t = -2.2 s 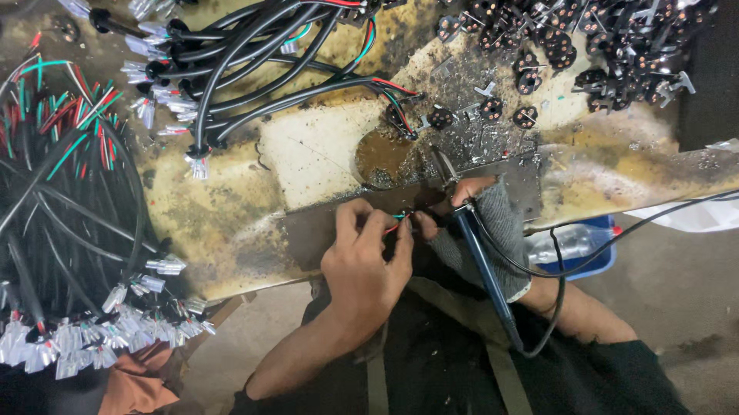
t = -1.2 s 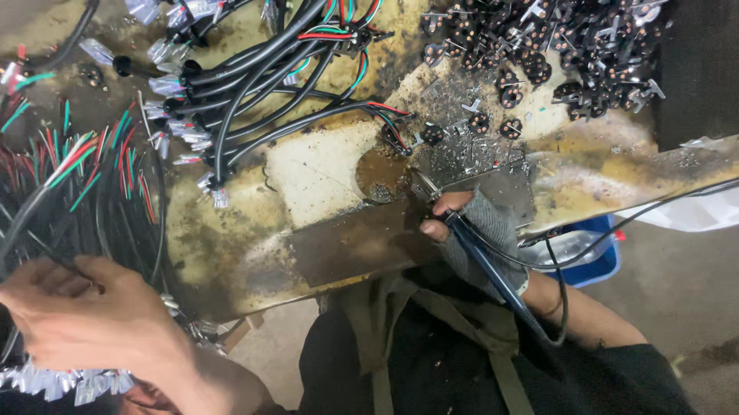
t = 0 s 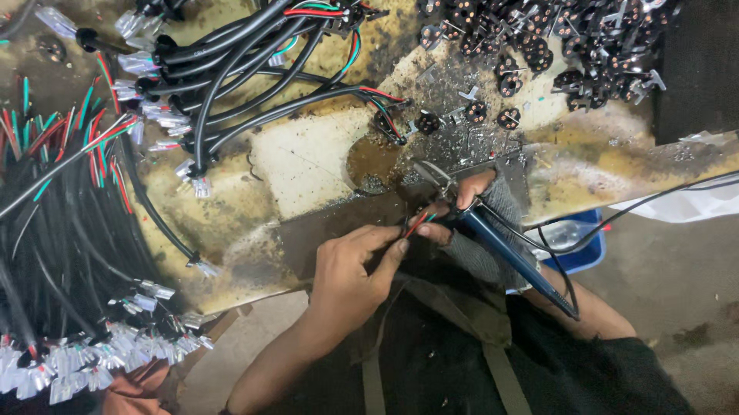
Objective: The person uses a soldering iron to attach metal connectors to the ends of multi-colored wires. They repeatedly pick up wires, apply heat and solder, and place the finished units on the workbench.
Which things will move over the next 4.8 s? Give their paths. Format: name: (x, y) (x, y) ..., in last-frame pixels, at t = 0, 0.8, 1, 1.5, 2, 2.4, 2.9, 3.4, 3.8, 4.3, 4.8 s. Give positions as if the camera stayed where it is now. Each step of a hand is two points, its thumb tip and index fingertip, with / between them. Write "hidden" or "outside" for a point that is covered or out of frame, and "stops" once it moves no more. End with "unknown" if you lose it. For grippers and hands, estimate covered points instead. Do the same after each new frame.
blue-handled soldering iron: (491, 240) (492, 235) (480, 251) (456, 265) (465, 259) (488, 302) (490, 294) (500, 298) (507, 297) (482, 252) (475, 246)
black cable with colored wires: (387, 244) (386, 244) (349, 228) (360, 241) (368, 246) (373, 242) (381, 238) (381, 240) (382, 239) (385, 238) (387, 231)
left hand: (407, 244)/(405, 236) (404, 233)/(397, 228) (370, 204)/(360, 202) (389, 225)/(379, 224) (400, 236)/(391, 229) (398, 230)/(387, 228) (403, 231)/(390, 228) (405, 234)/(391, 229) (405, 233)/(391, 230) (404, 234)/(393, 227) (392, 229)/(390, 219)
right hand: (422, 225)/(461, 195) (428, 225)/(447, 211) (424, 231)/(454, 211) (434, 239)/(432, 237) (418, 250)/(439, 215) (456, 253)/(460, 250) (459, 255)/(463, 251) (455, 264)/(458, 262) (466, 259)/(471, 265) (436, 230)/(455, 215) (413, 227)/(435, 214)

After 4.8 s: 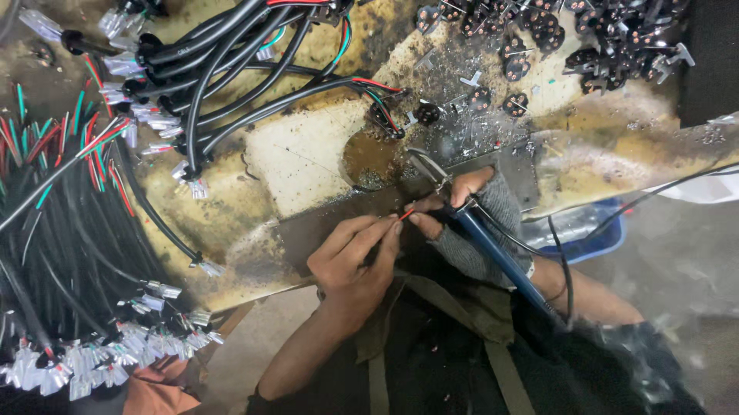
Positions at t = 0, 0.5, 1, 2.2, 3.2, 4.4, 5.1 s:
blue-handled soldering iron: (483, 239) (476, 241) (479, 246) (479, 261) (502, 288) (505, 285) (572, 138)
black cable with colored wires: (390, 226) (387, 219) (345, 204) (380, 237) (378, 238) (378, 235) (381, 233)
round black connector: (405, 216) (394, 208) (383, 199) (406, 228) (407, 223) (406, 219) (408, 215)
left hand: (394, 224)/(391, 214) (393, 217)/(392, 209) (363, 180)/(352, 194) (398, 231)/(383, 238) (403, 230)/(388, 235) (402, 226)/(385, 236) (402, 223)/(387, 231)
right hand: (418, 219)/(440, 206) (410, 206)/(445, 194) (416, 218)/(452, 198) (437, 249)/(458, 212) (462, 259)/(466, 258) (461, 246)/(470, 247) (525, 89)/(542, 76)

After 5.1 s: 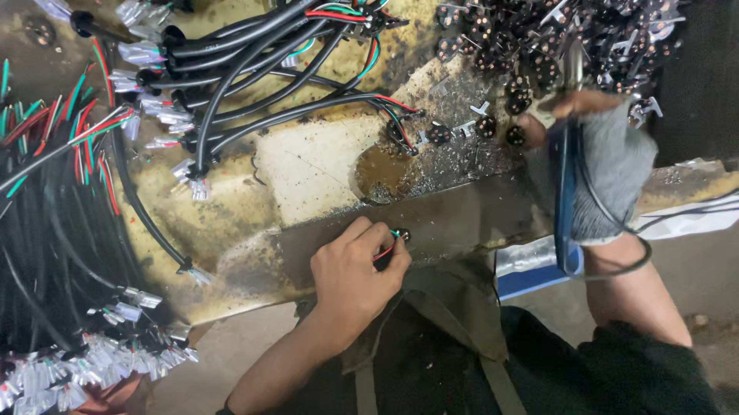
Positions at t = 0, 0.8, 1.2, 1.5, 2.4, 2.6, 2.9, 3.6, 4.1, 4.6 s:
blue-handled soldering iron: (566, 173) (510, 224) (461, 263) (498, 226) (468, 247) (476, 256) (498, 264) (497, 250) (480, 268) (494, 260)
black cable with colored wires: (383, 250) (382, 251) (381, 253) (383, 251) outside outside outside hidden hidden hidden
black cable with colored wires: (134, 205) (134, 205) (134, 205) (134, 205) (134, 205) (117, 195) outside (398, 260) (385, 253) (381, 256)
round black connector: (403, 235) (401, 230) (400, 232) (400, 231) outside outside hidden hidden hidden hidden
left hand: (402, 241)/(387, 249) (402, 241)/(388, 245) (400, 241)/(384, 247) (401, 241)/(385, 249) (278, 116)/(195, 11) (136, 219)/(117, 221) (204, 233)/(191, 226) (421, 262)/(404, 261) (405, 252)/(402, 249) (402, 246)/(396, 236)
right hand: (527, 126)/(542, 117) (494, 182)/(482, 166) (456, 227)/(435, 201) (487, 191)/(471, 160) (431, 224)/(450, 203) (423, 226)/(452, 210) (448, 238)/(454, 222) (426, 238)/(462, 210) (417, 249)/(423, 231) (417, 237)/(422, 231)

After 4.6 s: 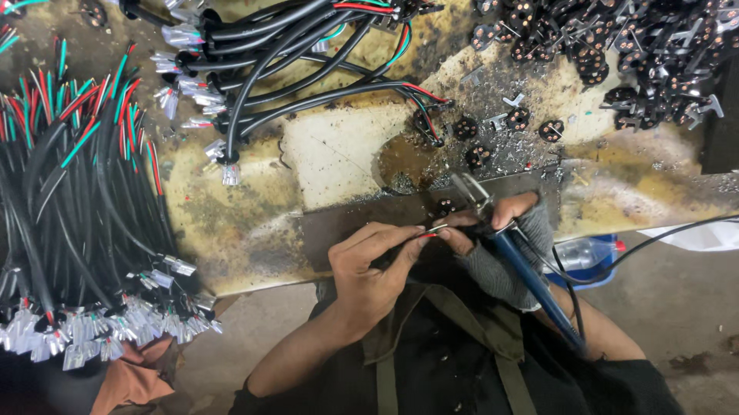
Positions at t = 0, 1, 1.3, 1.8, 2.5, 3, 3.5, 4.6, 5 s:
blue-handled soldering iron: (516, 259) (518, 267) (484, 272) (506, 276) (511, 311) (532, 299) (532, 306) (477, 308) (475, 260)
black cable with colored wires: (398, 246) (378, 205) (381, 236) (392, 242) (397, 242) (406, 239) stops
round black connector: (445, 207) (445, 207) (426, 221) (431, 230) (416, 233) (419, 231) (420, 233) (416, 231) (416, 227)
left hand: (420, 238)/(415, 227) (396, 190)/(385, 192) (409, 229)/(394, 230) (417, 234)/(407, 230) (416, 238)/(405, 235) (417, 237)/(405, 232) (418, 239)/(405, 239) (418, 239)/(404, 234) (410, 250)/(400, 228)
right hand: (438, 230)/(443, 224) (470, 234)/(497, 213) (465, 222)/(449, 245) (462, 257)/(483, 233) (471, 267)/(479, 270) (483, 257)/(493, 268) (478, 261)/(490, 261) (472, 291)/(450, 274) (434, 235)/(447, 217)

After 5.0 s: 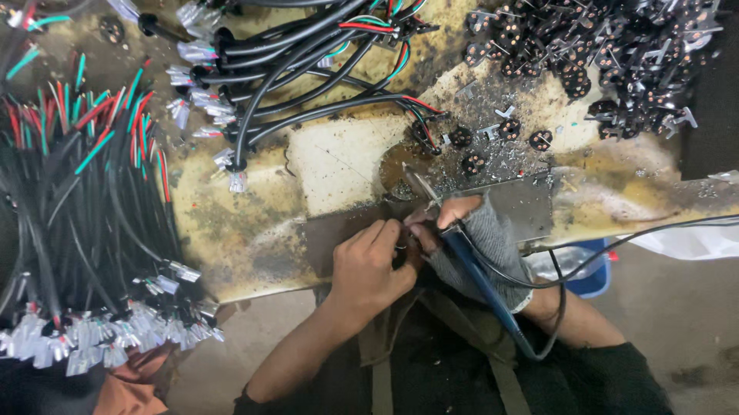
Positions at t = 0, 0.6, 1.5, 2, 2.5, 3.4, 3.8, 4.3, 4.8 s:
blue-handled soldering iron: (471, 265) (470, 274) (493, 266) (468, 282) (462, 276) (520, 305) (523, 304) (516, 313) (520, 308)
black cable with colored wires: (402, 244) (392, 242) (379, 215) (397, 259) (391, 265) (404, 253) stops
round black connector: (414, 233) (414, 227) (402, 197) (422, 235) stops
left hand: (407, 256)/(398, 235) (408, 238)/(403, 228) (401, 198)/(389, 208) (417, 246)/(418, 242) (412, 261)/(409, 259) (417, 243)/(405, 250) stops
right hand: (431, 241)/(443, 224) (442, 242)/(441, 238) (444, 244)/(474, 218) (434, 258)/(439, 237) (450, 240)/(441, 244) (461, 263)/(465, 272) (473, 260)/(480, 264) (473, 275)/(480, 273) (471, 268)/(479, 265)

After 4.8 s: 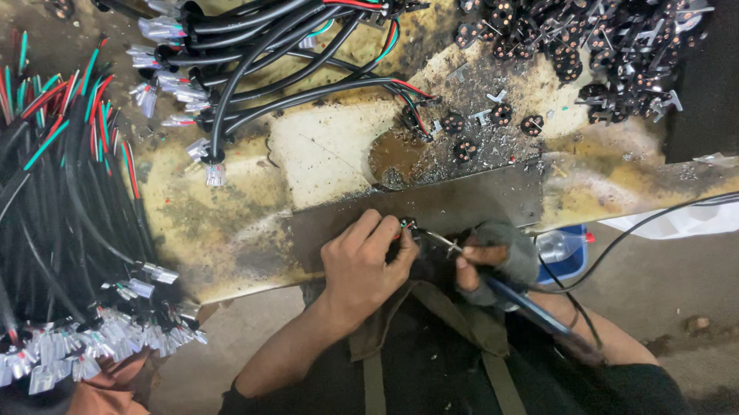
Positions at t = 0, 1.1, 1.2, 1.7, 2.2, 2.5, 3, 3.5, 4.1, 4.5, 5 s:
blue-handled soldering iron: (510, 294) (509, 224) (493, 245) (490, 239) (492, 246) (492, 225) (477, 253) (507, 220) (469, 227) (471, 233) (536, 236)
black cable with colored wires: (395, 243) (396, 240) (396, 238) (397, 234) (398, 232) (399, 232) (401, 232) (404, 227) (242, 24) hidden hidden
black cable with colored wires: hidden hidden hidden hidden hidden hidden hidden hidden hidden (100, 237) (435, 234)
round black connector: (408, 225) (408, 222) (409, 219) (409, 216) (409, 212) (410, 213) (412, 214) (414, 210) hidden hidden hidden
round black connector: (464, 150) hidden hidden hidden hidden hidden hidden hidden hidden (429, 197) (429, 200)
left hand: (407, 232)/(394, 237) (406, 227)/(393, 235) (407, 228)/(394, 235) (409, 222)/(395, 227) (409, 220)/(395, 222) (410, 218)/(397, 224) (411, 223)/(398, 225) (410, 221)/(401, 224) (287, 126)/(283, 77) (98, 247)/(93, 271) (408, 266)/(399, 270)
right hand: (460, 256)/(469, 253) (494, 175)/(491, 180) (488, 206)/(477, 213) (493, 206)/(469, 170) (488, 208)/(464, 181) (488, 201)/(460, 172) (461, 222)/(450, 180) (448, 195)/(482, 166) (421, 206)/(462, 184) (433, 213)/(460, 189) (468, 205)/(509, 188)

